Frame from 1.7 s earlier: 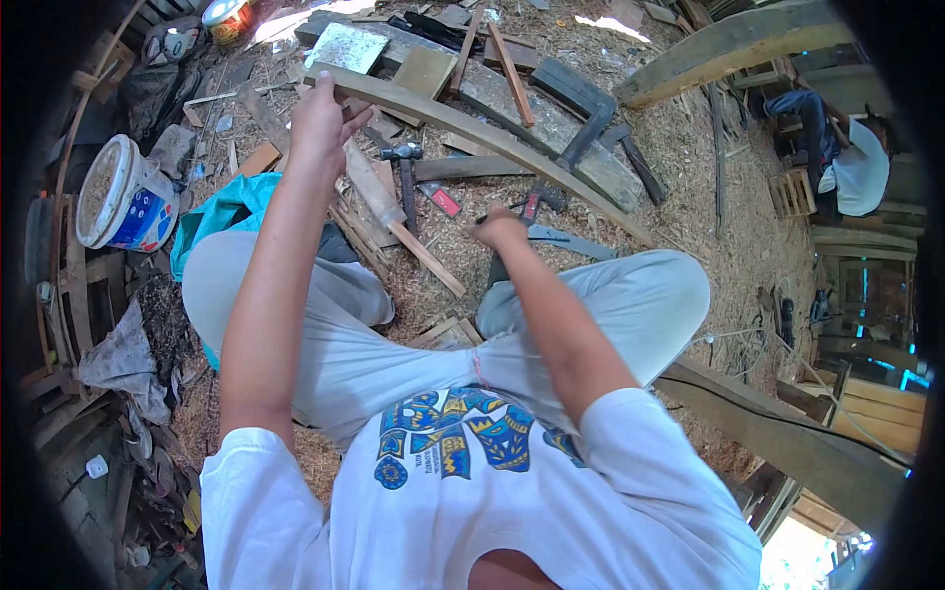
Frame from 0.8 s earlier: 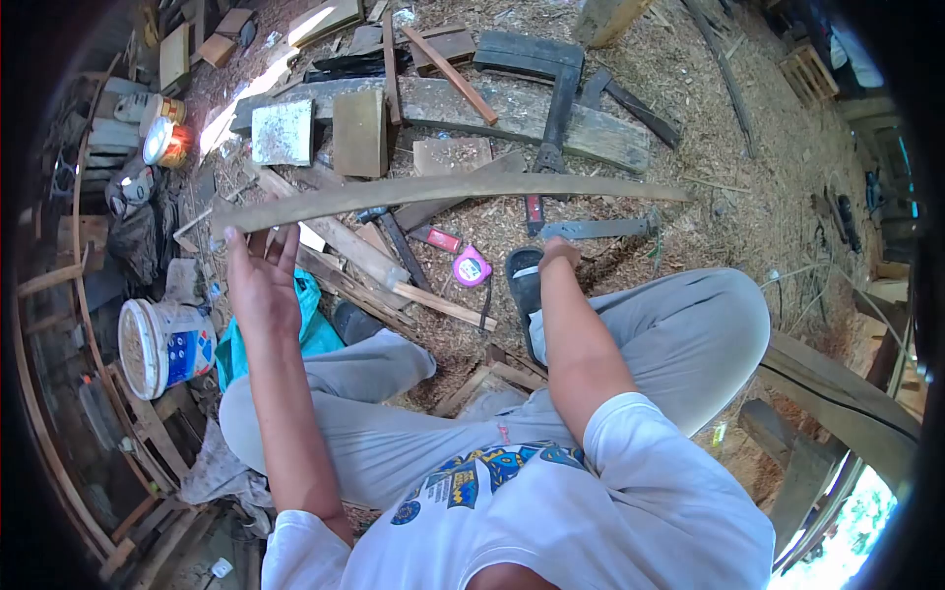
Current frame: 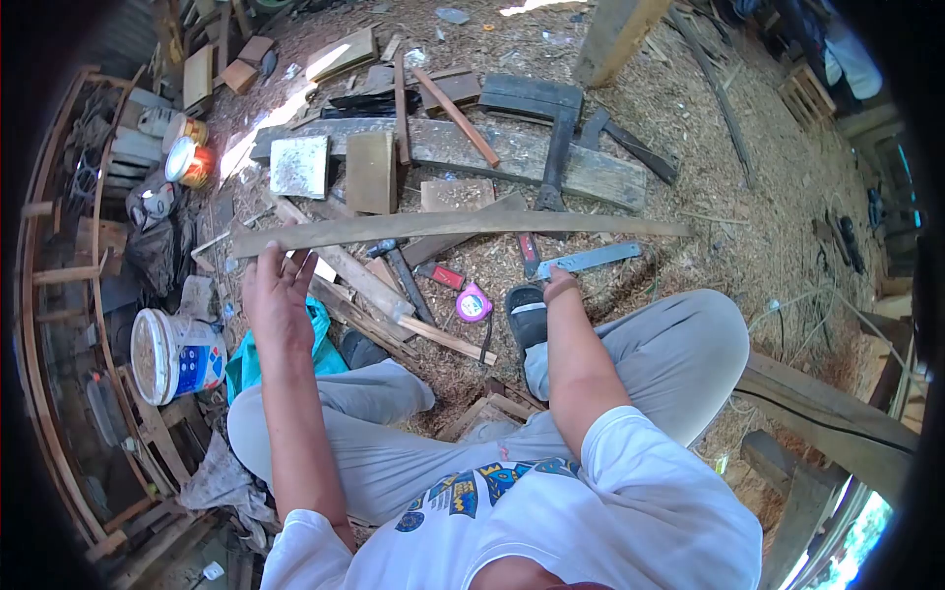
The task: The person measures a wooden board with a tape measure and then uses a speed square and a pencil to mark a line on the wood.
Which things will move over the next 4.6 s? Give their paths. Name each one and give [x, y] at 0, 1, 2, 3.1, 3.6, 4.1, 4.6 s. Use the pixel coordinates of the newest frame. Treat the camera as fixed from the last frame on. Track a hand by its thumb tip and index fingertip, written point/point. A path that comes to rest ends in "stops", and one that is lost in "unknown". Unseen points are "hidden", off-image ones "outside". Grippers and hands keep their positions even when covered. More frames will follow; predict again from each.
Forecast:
long wooden board: [461, 223] [416, 233] [435, 311] [429, 336] [426, 347] [425, 355] [434, 342]
metal try square with red and black handle: [567, 263] [669, 306] [661, 222] [516, 370] [412, 340] [391, 340] [371, 318]
left hand: [268, 241]/[277, 227] [256, 190]/[265, 169] [163, 320]/[139, 301] [254, 384]/[240, 342] [359, 381]/[338, 353] [397, 337]/[364, 367] [399, 346]/[363, 363]
right hand: [550, 259]/[550, 261] [653, 285]/[657, 286] [655, 155]/[608, 141] [499, 273]/[491, 264] [409, 282]/[420, 272] [421, 288]/[414, 277] [408, 294]/[399, 280]

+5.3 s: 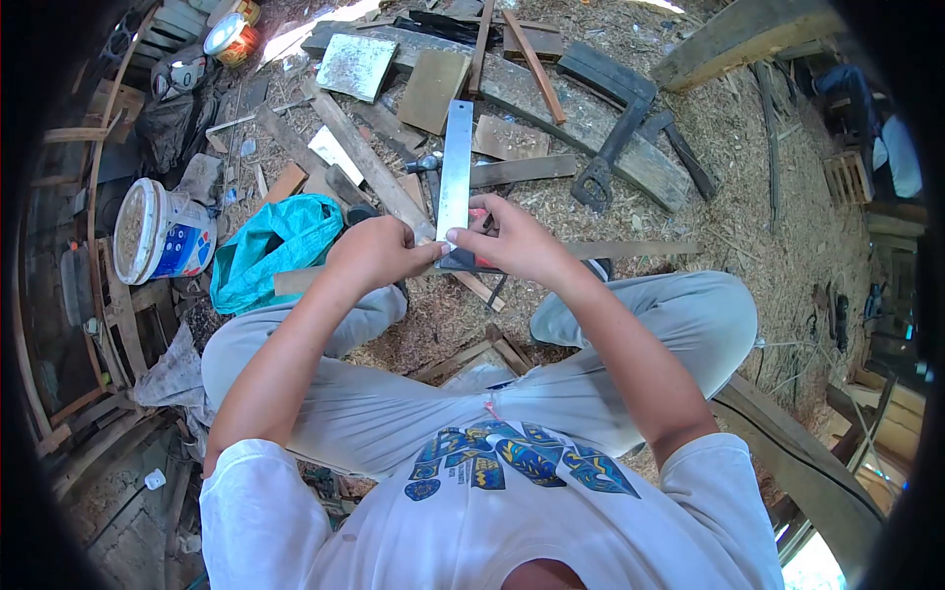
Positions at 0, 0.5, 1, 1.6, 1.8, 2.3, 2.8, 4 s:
long wooden board: [484, 258] [486, 242] [472, 216] [472, 232] [471, 227] [476, 227] stops
metal try square with red and black handle: [455, 199] [458, 193] [475, 166] [441, 199] [445, 198] stops
black pencil: hidden [505, 166] [549, 150] [496, 196] [496, 194] [499, 191] [490, 193] [542, 189]
left hand: [444, 247]/[398, 264] [448, 227]/[398, 239] [419, 241]/[401, 201] [435, 242]/[388, 223] [441, 226]/[380, 227] [439, 222]/[380, 221] [440, 225]/[379, 222] [444, 230]/[387, 226]
right hand: [453, 239]/[468, 205] [470, 255]/[482, 214] [491, 230]/[504, 189] [463, 272]/[470, 231] [465, 270]/[472, 230] [470, 270]/[478, 231] [470, 272]/[476, 232] [496, 267]/[517, 226]

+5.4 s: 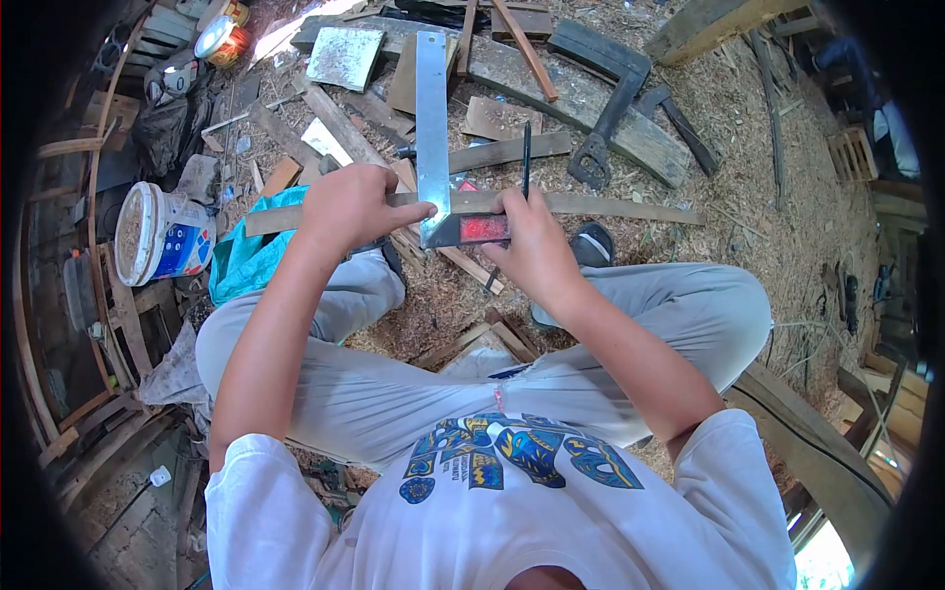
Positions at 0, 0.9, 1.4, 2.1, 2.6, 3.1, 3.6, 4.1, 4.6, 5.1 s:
black pencil: [526, 162] [530, 163] [527, 164] [531, 168] [528, 169] [528, 169] [527, 171] [524, 169] [521, 167] [548, 176]
right hand: [491, 242]/[505, 203] [498, 244]/[509, 204] [500, 242]/[509, 204] [502, 246]/[512, 205] [503, 245]/[512, 209] [505, 247]/[512, 210] [502, 248]/[512, 210] [502, 249]/[510, 211] [501, 247]/[509, 212] [523, 164]/[521, 145]

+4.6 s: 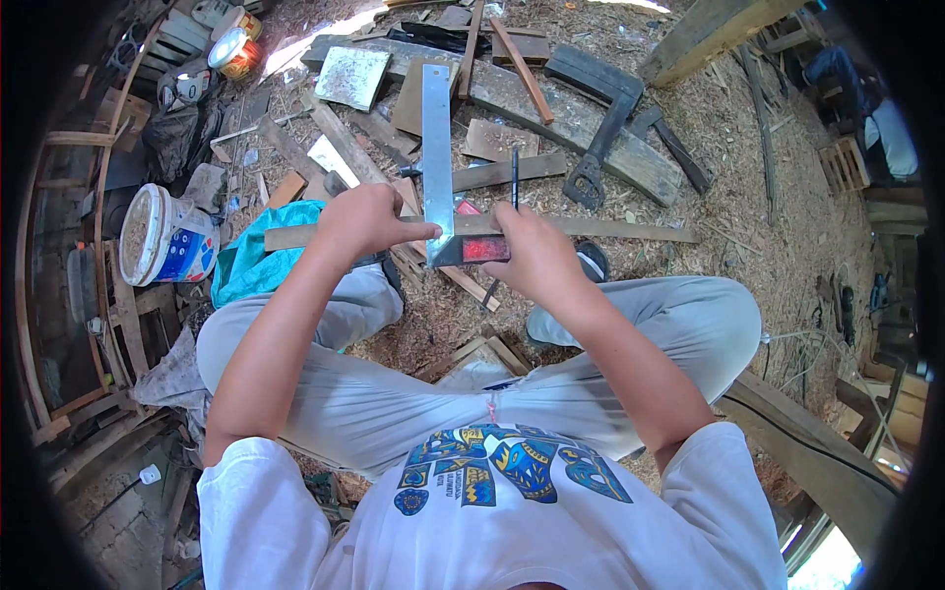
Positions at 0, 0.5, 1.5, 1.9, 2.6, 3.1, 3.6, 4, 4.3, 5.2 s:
black pencil: [515, 181] [540, 188] [505, 196] [507, 197] [492, 206] [491, 208] [491, 209] [490, 210] [491, 210] [492, 198]
right hand: [496, 258]/[504, 224] [517, 177]/[515, 160] [488, 237]/[491, 203] [486, 191]/[487, 188] [480, 200]/[484, 209] [480, 205]/[486, 213] [479, 204]/[484, 212] [477, 207]/[483, 212] [465, 225]/[467, 225] [465, 218]/[469, 221]

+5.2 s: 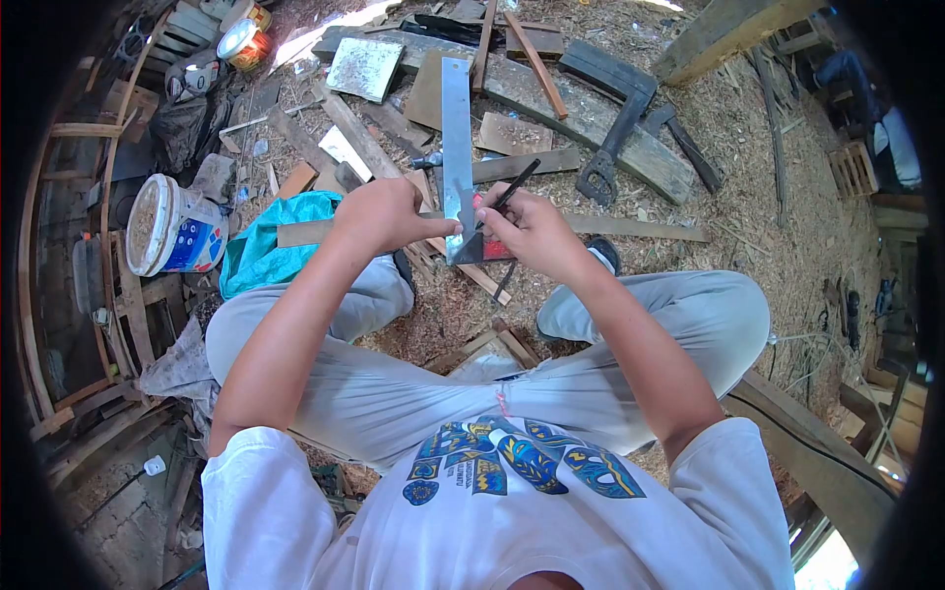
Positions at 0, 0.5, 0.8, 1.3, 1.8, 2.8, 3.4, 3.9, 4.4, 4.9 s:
right hand: [483, 211]/[486, 214] [480, 208]/[484, 213] [481, 204]/[485, 207] [489, 189]/[488, 195] [482, 205]/[487, 210] [486, 198]/[489, 205] [482, 202]/[483, 208] stops

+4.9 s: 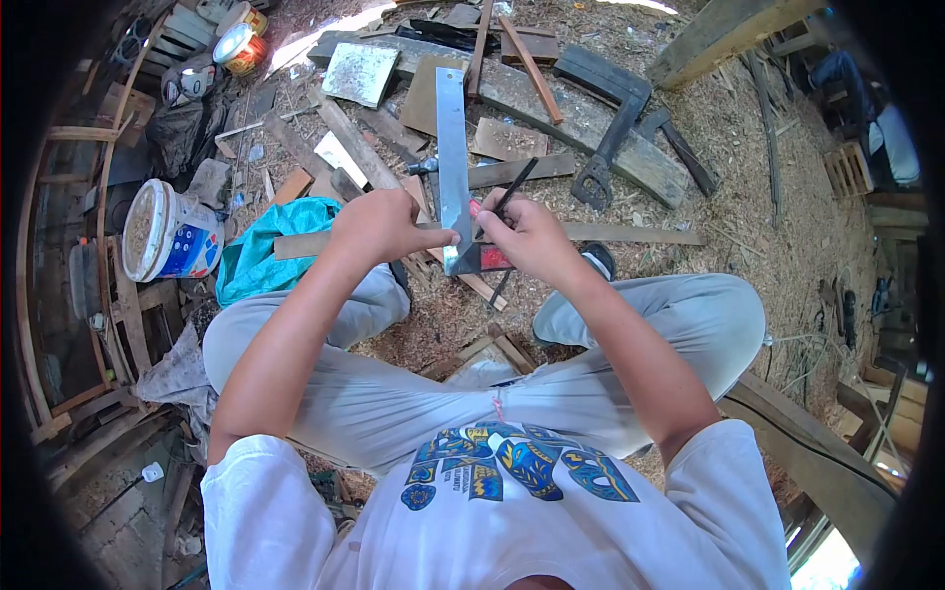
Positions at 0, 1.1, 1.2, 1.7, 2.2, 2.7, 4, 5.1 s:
long wooden board: [483, 232] [481, 231] [480, 229] [492, 219] [487, 210] [482, 197] [471, 213] [481, 217]
metal try square with red and black handle: [455, 199] [453, 199] [452, 199] [465, 194] [535, 169] [548, 141] [450, 176] [431, 204]
black pencil: [508, 195] [494, 245] [495, 243] [505, 246] [567, 187] [564, 182] [500, 235] [481, 261]
left hand: [453, 242]/[396, 235] [451, 237]/[395, 232] [451, 236]/[395, 229] [456, 223]/[396, 217] [449, 215]/[401, 199] [447, 202]/[417, 174] [425, 214]/[396, 203] [447, 211]/[401, 223]
right hand: [480, 211]/[482, 220] [476, 243]/[480, 220] [484, 252]/[483, 224] [495, 259]/[499, 218] [522, 187]/[546, 186] [528, 158]/[544, 164] [480, 248]/[478, 214] [462, 277]/[458, 237]

